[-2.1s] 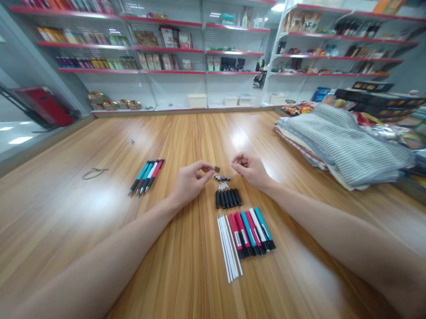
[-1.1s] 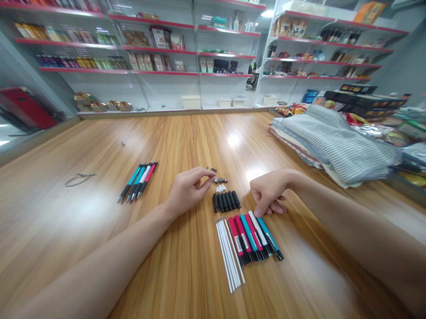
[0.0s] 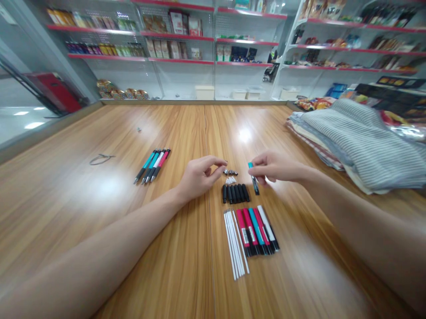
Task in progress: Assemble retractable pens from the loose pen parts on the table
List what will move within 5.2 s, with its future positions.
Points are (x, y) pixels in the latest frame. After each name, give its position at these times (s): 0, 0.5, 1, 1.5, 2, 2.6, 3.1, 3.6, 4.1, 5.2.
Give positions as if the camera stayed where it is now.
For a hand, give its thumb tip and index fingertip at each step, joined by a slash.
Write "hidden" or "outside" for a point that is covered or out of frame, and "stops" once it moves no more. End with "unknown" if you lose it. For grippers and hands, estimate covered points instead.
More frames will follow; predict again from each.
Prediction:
teal pen barrel: (254, 179) (218, 154) (213, 152) (204, 156) (209, 156) stops
white ink refill: (230, 245) (230, 245) (230, 245) (230, 245) (230, 245) (230, 245) (230, 245) (229, 251) (228, 251) (218, 253)
white ink refill: (232, 245) (232, 245) (232, 245) (232, 245) (232, 245) (232, 245) (232, 245) (232, 245) (230, 252) (220, 253)
left hand: (224, 170)/(226, 167) (219, 162)/(221, 162) (216, 157)/(213, 165) (209, 159)/(210, 163) (211, 157)/(212, 166) (211, 160)/(213, 154) stops
right hand: (249, 176)/(258, 182) (237, 159)/(233, 161) (237, 163)/(235, 163) (234, 162)/(235, 163) (236, 153)/(234, 162) (229, 164)/(229, 162) (234, 212)/(226, 206) (226, 226)/(224, 230) (228, 224)/(228, 229) (231, 222)/(227, 226)

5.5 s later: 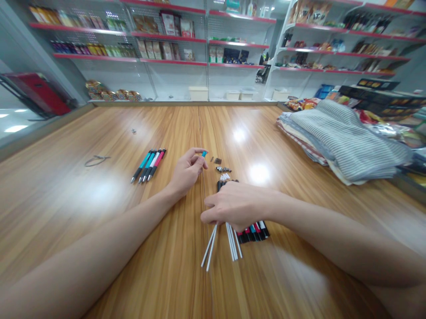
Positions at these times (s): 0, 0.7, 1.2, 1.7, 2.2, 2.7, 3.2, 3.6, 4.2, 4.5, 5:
teal pen barrel: (203, 155) (205, 155) (207, 158) (202, 153) (198, 158) (207, 157) (192, 158) (196, 161) (207, 167) (205, 165) (207, 159)
white ink refill: (209, 245) (249, 165) (243, 157) (237, 150) (228, 170) (227, 174) (227, 175) (234, 167) (235, 168) (239, 167) (241, 170)
left hand: (207, 159)/(208, 154) (209, 158)/(208, 156) (210, 160)/(211, 157) (204, 155)/(208, 156) (197, 151)/(204, 154) (209, 158)/(212, 164) (186, 149)/(191, 151) (195, 150)/(197, 153) (210, 160)/(210, 162) (209, 158)/(209, 160) (210, 160)/(214, 162)
right hand: (227, 218)/(220, 219) (236, 148)/(232, 142) (236, 147)/(235, 145) (244, 142)/(239, 148) (225, 175)/(224, 173) (225, 176)/(222, 177) (225, 178)/(221, 179) (231, 172)/(229, 173) (230, 176)/(241, 175) (234, 177)/(238, 176) (236, 178)/(236, 176)

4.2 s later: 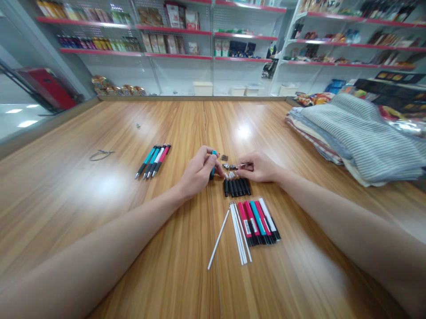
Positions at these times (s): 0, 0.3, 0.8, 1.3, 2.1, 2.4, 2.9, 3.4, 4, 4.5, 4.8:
teal pen barrel: (214, 164) (212, 162) (214, 155) (215, 157) (221, 163) (219, 166) (219, 168) (220, 171) (213, 173) (214, 172) (210, 157)
white ink refill: (242, 166) (247, 165) (249, 167) (246, 169) (253, 166) (238, 158) (242, 166) (245, 175) (244, 172) (239, 176) (239, 172)
left hand: (217, 156)/(217, 159) (217, 155)/(216, 157) (218, 157)/(222, 159) (218, 159)/(219, 160) (223, 168)/(225, 166) (224, 169)/(224, 164) (227, 171)/(229, 167) (226, 177)/(231, 170) (229, 178)/(229, 170) (228, 176)/(228, 173) (211, 150)/(220, 159)
right hand: (238, 174)/(249, 173) (242, 175)/(245, 174) (243, 176)/(243, 174) (244, 173)/(243, 174) (251, 173)/(257, 175) (239, 156)/(240, 159) (231, 166)/(232, 163) (233, 173)/(232, 167) (234, 168)/(234, 166) (231, 173)/(228, 168) (230, 165)/(230, 163)

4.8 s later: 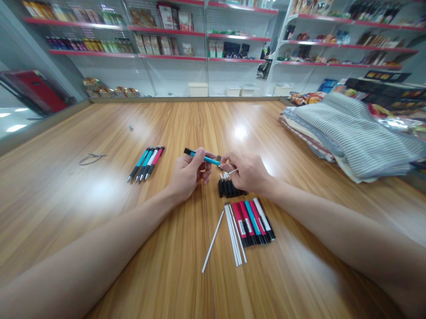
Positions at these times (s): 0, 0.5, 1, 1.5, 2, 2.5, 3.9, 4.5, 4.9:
teal pen barrel: (203, 158) (198, 152) (210, 160) (204, 159) (214, 163) (215, 165) (214, 163) (216, 161) (208, 161)
white ink refill: (233, 172) (234, 168) (235, 167) (235, 174) (242, 172) (243, 171) (243, 172) (240, 170) (243, 166)
left hand: (204, 150)/(214, 160) (202, 150)/(198, 154) (212, 161)/(216, 159) (216, 162)/(214, 166) (222, 168)/(226, 168) (223, 170)/(217, 179) (223, 169)/(220, 177) (215, 164)/(219, 166) (209, 155)/(215, 162)
right hand: (224, 166)/(224, 163) (227, 162)/(228, 159) (227, 161)/(228, 157) (222, 169)/(224, 161) (227, 162)/(227, 156) (227, 163)/(228, 157) (229, 164)/(224, 157) (228, 163)/(222, 156) (232, 161)/(224, 151)

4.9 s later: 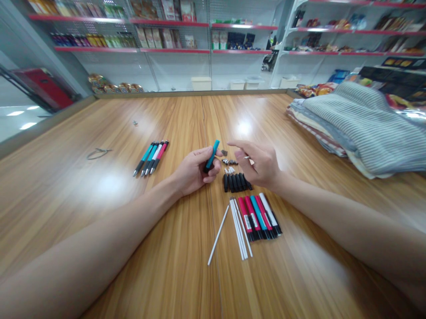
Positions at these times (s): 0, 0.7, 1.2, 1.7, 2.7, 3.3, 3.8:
teal pen barrel: (212, 155) (206, 148) (217, 152) (225, 158) (223, 156) hidden hidden
white ink refill: (249, 159) (251, 153) (254, 158) (243, 155) (239, 151) (234, 156) (233, 157)
left hand: (214, 149)/(220, 156) (205, 141)/(210, 145) (220, 153)/(222, 155) (224, 160)/(228, 163) (221, 158)/(225, 161) (227, 163)/(231, 162) (225, 164)/(226, 167)
right hand: (238, 155)/(229, 145) (244, 151)/(230, 142) (253, 164)/(244, 159) (236, 159)/(228, 150) (243, 148)/(228, 152) (233, 157)/(220, 150) (231, 158)/(219, 151)

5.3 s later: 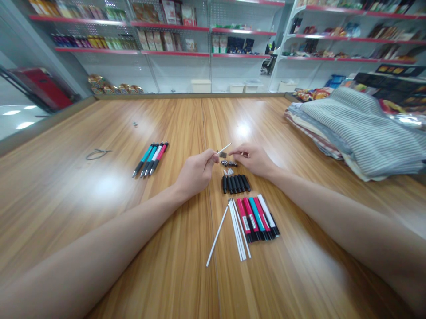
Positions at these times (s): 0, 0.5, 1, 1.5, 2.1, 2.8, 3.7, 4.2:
white ink refill: (224, 149) (223, 148) (221, 153) (223, 157) (222, 160) stops
small metal pen spring: hidden hidden (232, 152) (230, 155) (225, 159) stops
left hand: (217, 159)/(217, 164) (217, 157)/(217, 164) (212, 161)/(212, 165) (211, 165)/(212, 167) (216, 167)/(214, 169) (217, 167)/(215, 169) (215, 167)/(215, 169) (218, 164)/(216, 176)

